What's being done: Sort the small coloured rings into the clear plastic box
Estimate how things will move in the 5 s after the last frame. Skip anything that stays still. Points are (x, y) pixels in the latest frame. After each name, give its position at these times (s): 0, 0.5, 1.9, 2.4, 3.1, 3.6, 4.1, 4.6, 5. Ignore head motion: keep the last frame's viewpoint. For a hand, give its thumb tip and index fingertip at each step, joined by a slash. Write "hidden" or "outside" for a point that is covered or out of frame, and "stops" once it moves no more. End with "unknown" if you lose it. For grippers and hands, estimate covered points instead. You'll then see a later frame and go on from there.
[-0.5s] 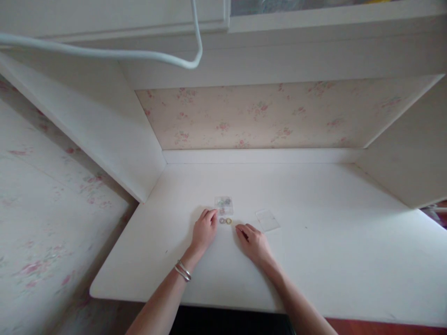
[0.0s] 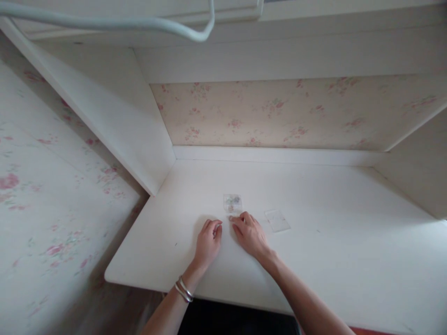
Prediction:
small blue-grey ring: (230, 219) (230, 219) (230, 219) (230, 219) (230, 219) (230, 219) (230, 219) (230, 219) (228, 228)
small pink ring: (230, 219) (230, 219) (230, 219) (231, 220) (230, 220) (227, 220) (230, 208) stops
left hand: (220, 227)/(223, 224) (219, 229)/(223, 225) (227, 228)/(230, 223) (230, 224)/(232, 225) (231, 226)/(231, 227) (229, 222)/(230, 224) (231, 207)/(232, 207) (223, 222)/(225, 223) (222, 238)/(226, 241)
right hand: (236, 225)/(231, 220) (232, 219)/(232, 223) (247, 223)/(244, 223) (249, 226)/(244, 225) (250, 227)/(245, 228) (249, 227)/(244, 228) (249, 227)/(244, 229) (244, 228)/(240, 230) (231, 226)/(231, 231)

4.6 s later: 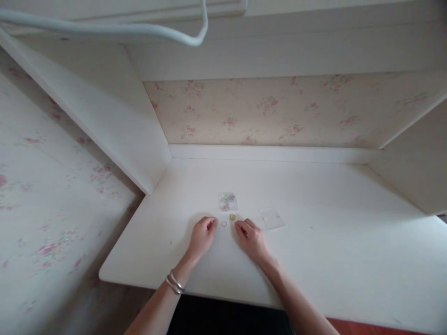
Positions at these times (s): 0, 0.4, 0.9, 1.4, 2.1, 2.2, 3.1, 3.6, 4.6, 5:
small blue-grey ring: (224, 223) (223, 225) (227, 207) (229, 199) (229, 199) (229, 199) (229, 199) (229, 199) hidden hidden
left hand: (217, 219)/(219, 221) (216, 235)/(219, 238) (215, 236)/(218, 239) (215, 237)/(219, 239) (215, 238)/(219, 241) (215, 238)/(219, 241) (215, 239)/(218, 241) (232, 227)/(235, 225) (232, 208)/(233, 208) (229, 208)/(230, 206)
right hand: (238, 225)/(234, 227) (225, 223)/(226, 228) (227, 208)/(226, 210) (233, 212)/(232, 214) (233, 219)/(232, 220) (234, 218)/(232, 220) (237, 204)/(234, 202) (244, 219)/(240, 217) (243, 221)/(238, 219) (238, 222)/(234, 222)

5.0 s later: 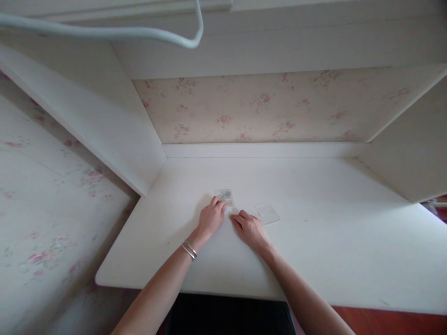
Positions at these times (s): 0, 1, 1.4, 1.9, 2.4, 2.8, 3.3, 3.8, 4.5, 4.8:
clear plastic lid: (267, 214) (267, 214) (267, 214) (267, 214) (267, 214) (267, 214) (267, 214) (267, 214) (266, 210) (261, 207)
small yellow ring: (230, 216) (230, 216) hidden hidden hidden (230, 217) (234, 213) (228, 207) stops
left hand: (225, 207)/(227, 204) (226, 224)/(230, 219) (234, 220)/(234, 222) (229, 215)/(230, 216) (227, 206)/(228, 207) (213, 215)/(215, 215) (214, 219)/(216, 218) (213, 219)/(215, 219) (212, 220)/(216, 212) (212, 221)/(216, 215)
right hand: (234, 219)/(231, 219) (236, 207)/(233, 205) (243, 204)/(239, 205) (243, 208)/(239, 210) (234, 219)/(231, 220) (233, 218)/(232, 222) (235, 213)/(234, 216) (229, 206)/(228, 210) (257, 215)/(265, 200) (257, 212)/(264, 201)

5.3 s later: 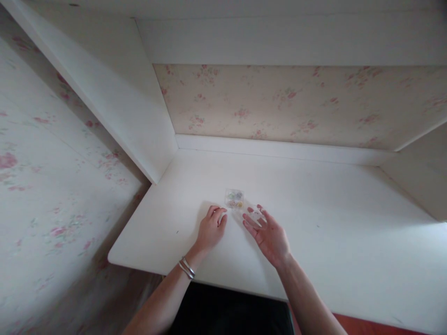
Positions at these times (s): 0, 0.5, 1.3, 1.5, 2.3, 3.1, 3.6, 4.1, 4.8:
clear plastic box: (235, 199) (235, 199) (235, 199) (233, 201) (231, 217) stops
clear plastic lid: (254, 216) (250, 201) (238, 193) (235, 194) (231, 214) stops
left hand: (225, 216)/(228, 212) (224, 216)/(227, 213) (226, 211)/(224, 198) (227, 213)/(228, 200) (236, 226)/(231, 208) (235, 232)/(230, 208) (236, 233)/(232, 210) (229, 216)/(232, 210) (226, 216)/(230, 206)
right hand: (265, 212)/(259, 207) (255, 200)/(259, 194) (245, 189)/(247, 186) (242, 191)/(243, 187) (242, 209)/(239, 202) (239, 214)/(237, 206) (237, 214)/(236, 207) (237, 214)/(235, 208) (234, 216)/(233, 207)

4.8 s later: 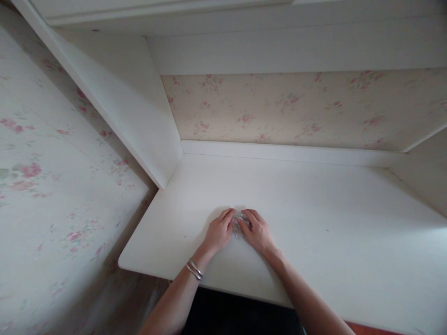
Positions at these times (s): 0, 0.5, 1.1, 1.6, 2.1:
clear plastic box: (239, 223) (240, 222) (298, 208) (320, 208) (344, 207)
clear plastic lid: (239, 221) (240, 221) (299, 207) (321, 206) (345, 205)
left hand: (234, 220)/(237, 210) (234, 221)/(238, 212) (234, 219)/(236, 214) (234, 220)/(236, 222) (234, 220)/(236, 225)
right hand: (241, 220)/(240, 212) (239, 225)/(240, 212) (294, 216)/(299, 203) unknown

